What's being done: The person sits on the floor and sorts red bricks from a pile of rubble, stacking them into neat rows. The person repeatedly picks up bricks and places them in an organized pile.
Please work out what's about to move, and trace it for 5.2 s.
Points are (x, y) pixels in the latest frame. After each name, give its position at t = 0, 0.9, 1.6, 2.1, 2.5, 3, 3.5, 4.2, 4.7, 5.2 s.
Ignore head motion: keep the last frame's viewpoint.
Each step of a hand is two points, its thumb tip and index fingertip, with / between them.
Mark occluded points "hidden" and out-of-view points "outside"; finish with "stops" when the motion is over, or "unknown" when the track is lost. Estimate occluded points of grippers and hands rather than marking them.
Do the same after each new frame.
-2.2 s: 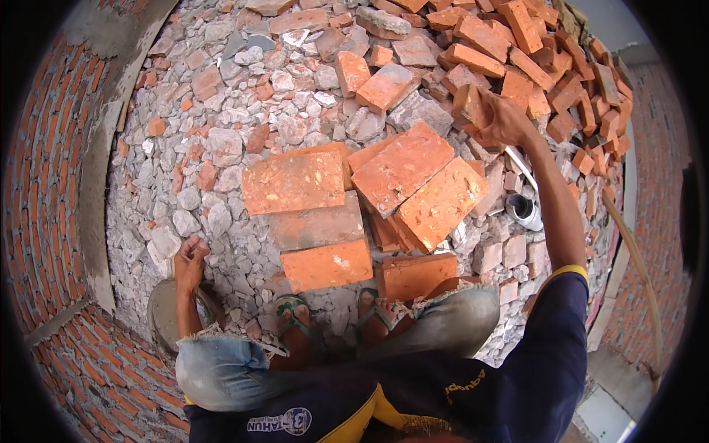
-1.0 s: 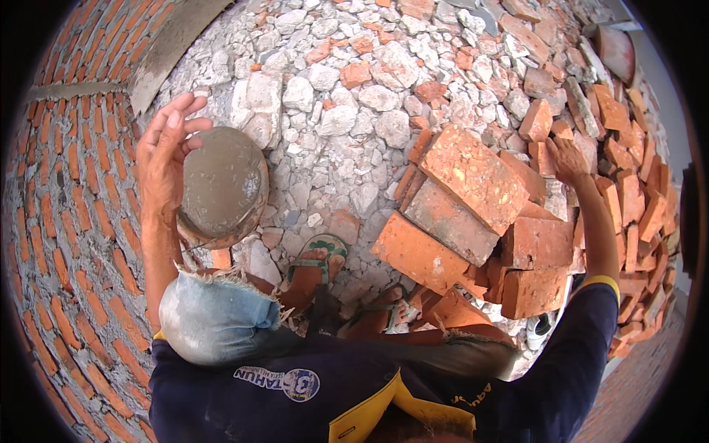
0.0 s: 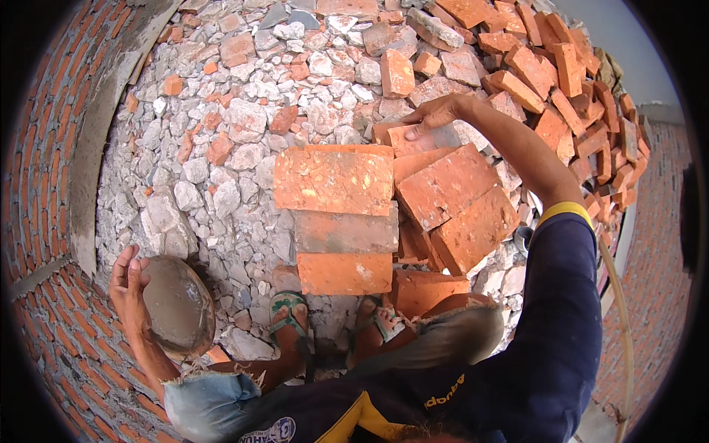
left hand: (132, 258)/(130, 247) (188, 108)/(187, 98) unknown
right hand: (408, 143)/(405, 118) (475, 95)/(476, 66) (511, 308)/(513, 295) (573, 408)/(569, 385) outside/(526, 439) (574, 408)/(570, 392) unknown

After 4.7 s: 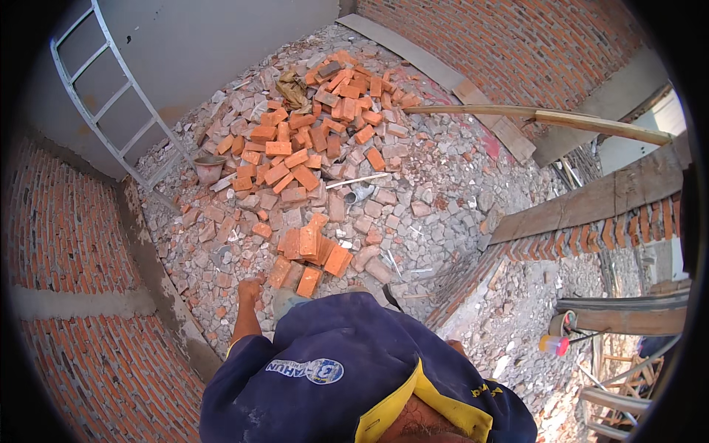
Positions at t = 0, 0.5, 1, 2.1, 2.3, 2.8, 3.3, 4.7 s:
left hand: (258, 279)/(259, 282) (306, 239)/(300, 239) (316, 230)/(311, 233) (411, 256)/(414, 267) (393, 242)/(388, 245) (362, 263)/(363, 268) (325, 234)/(324, 240) (307, 170)/(306, 182)
right hand: (440, 345)/(441, 343) (435, 327)/(434, 325) (476, 254)/(474, 253) (468, 127)/(464, 125) (435, 96)/(430, 93) (417, 130)/(409, 124) (417, 137)/(412, 133) (309, 159)/(301, 159)

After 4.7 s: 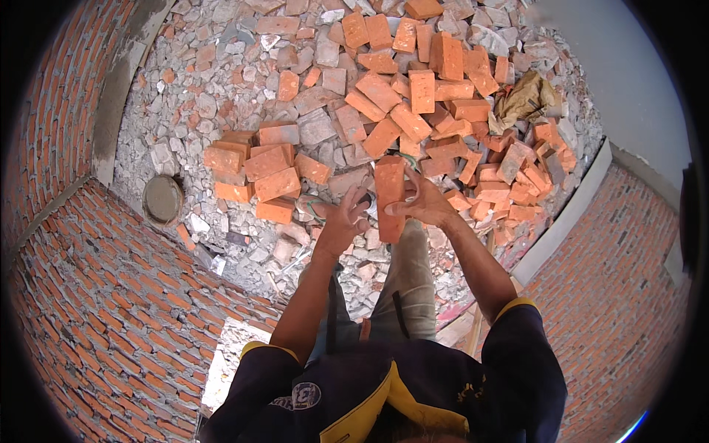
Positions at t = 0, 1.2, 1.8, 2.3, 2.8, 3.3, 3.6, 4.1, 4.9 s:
red brick: (390, 199) (334, 239) (327, 231) (310, 212) (244, 111) stops
orange-red brick: (381, 137) (301, 108) (251, 106) (222, 138) (222, 138) hidden hidden hidden hidden
grey-stained red brick: hidden (348, 126) (348, 126) (348, 126) (348, 126) (348, 126) (357, 117) (236, 120) (242, 125)
red brick: hidden (375, 90) (375, 90) (375, 90) (375, 90) (375, 90) (375, 90) (375, 90) (393, 86)
left hand: (366, 220)/(357, 188) (324, 242)/(332, 230) (323, 236)/(329, 229) (300, 229)/(323, 205) (311, 220)/(331, 197) (316, 212)/(333, 197) (318, 210)/(334, 200) (317, 209)/(331, 202) (341, 269)/(329, 266)
right hand: (388, 215)/(398, 170) (309, 105)/(317, 85) (251, 103)/(247, 95) (321, 224)/(305, 199) (259, 118)/(243, 100) (340, 122)/(352, 95) (357, 130)/(374, 106) (250, 126)/(242, 105) (384, 99)/(394, 64)

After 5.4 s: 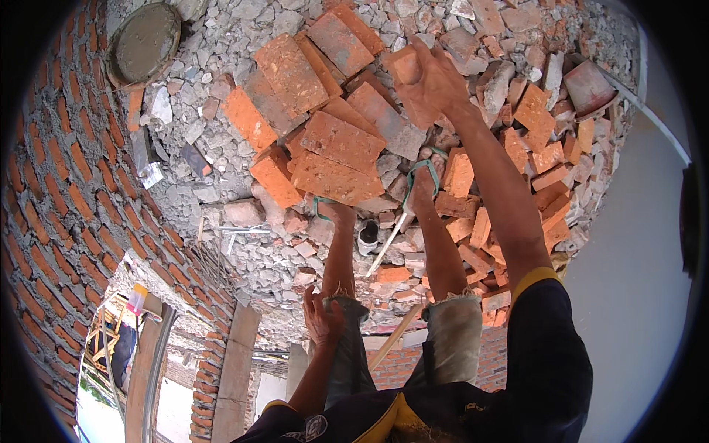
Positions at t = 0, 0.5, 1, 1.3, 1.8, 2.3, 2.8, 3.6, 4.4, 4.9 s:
red brick: (410, 80) (337, 42) stops
orange-red brick: (458, 172) (458, 172) (463, 161) (419, 93) (340, 49) stops
orange-red brick: (519, 216) (519, 216) (519, 216) (519, 216) (519, 216) (518, 216) (406, 38) (372, 22) hidden hidden
orange-red brick: hidden hidden (554, 211) (554, 211) (554, 211) (554, 211) (554, 211) (554, 211) (377, 23) (383, 18)
left hand: (333, 302)/(322, 293) (330, 304)/(321, 294) (327, 303)/(318, 293) (334, 301)/(324, 293) (329, 298)/(320, 290) (324, 297)/(315, 290) (331, 305)/(323, 298) (317, 297)/(312, 291) (330, 310)/(324, 304) (323, 302)/(318, 295)
right hand: (400, 89)/(414, 36) (437, 133)/(463, 109) (446, 173)/(481, 164) (411, 117)/(442, 87) (453, 143)/(488, 129) (509, 212)/(531, 219) (406, 52)/(419, 23) (540, 216)/(553, 229) (393, 46)/(404, 27) (489, 169)/(511, 154)

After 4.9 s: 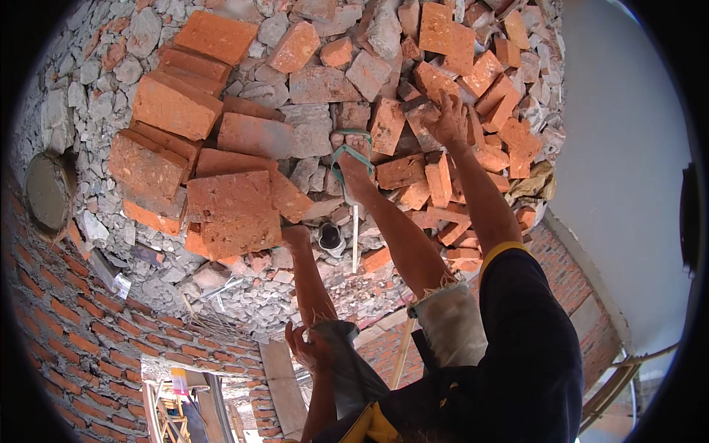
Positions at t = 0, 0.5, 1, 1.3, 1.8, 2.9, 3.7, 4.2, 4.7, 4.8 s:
dark-stained brick: (423, 122) (396, 91) (210, 33) (193, 48) (193, 57) hidden hidden hidden hidden hidden
orange-red brick: (453, 135) (453, 135) (453, 135) (453, 135) (453, 140) (201, 56) (202, 48) stops
orange-red brick: hidden hidden hidden hidden (421, 103) (421, 103) (421, 103) (432, 82) (162, 120) (153, 118)
right hand: (419, 118)/(437, 90) (382, 111)/(412, 73) (213, 51)/(208, 15) (213, 70)/(207, 30) (405, 167)/(437, 141) (196, 36)/(199, 12) (412, 117)/(417, 94) (422, 105)/(429, 87) (167, 102)/(156, 64) (162, 112)/(151, 76)

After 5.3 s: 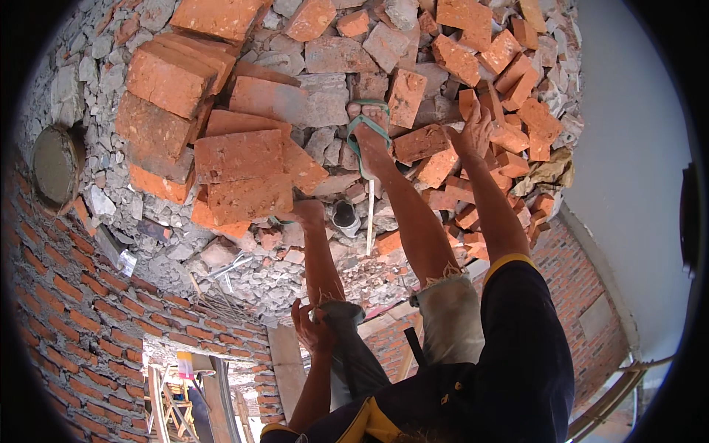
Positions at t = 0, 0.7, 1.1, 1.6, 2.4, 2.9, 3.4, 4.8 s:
speckled orange brick: (470, 109) (287, 10) (206, 20) (219, 11) stops
red brick: (491, 103) hidden hidden (484, 103) (346, 6) outside outside hidden
left hand: (318, 311)/(311, 306) (327, 306)/(318, 304) (334, 305)/(327, 302) (319, 311)/(313, 305) (322, 309)/(316, 306) (315, 319)/(310, 317) (298, 314)/(294, 311) (309, 314)/(305, 310)
right hand: (448, 126)/(475, 99) outside (211, 13)/outside (463, 108)/(492, 102) (359, 26)/(368, 9) (289, 2)/outside (495, 136)/(494, 118) (443, 163)/(455, 136)

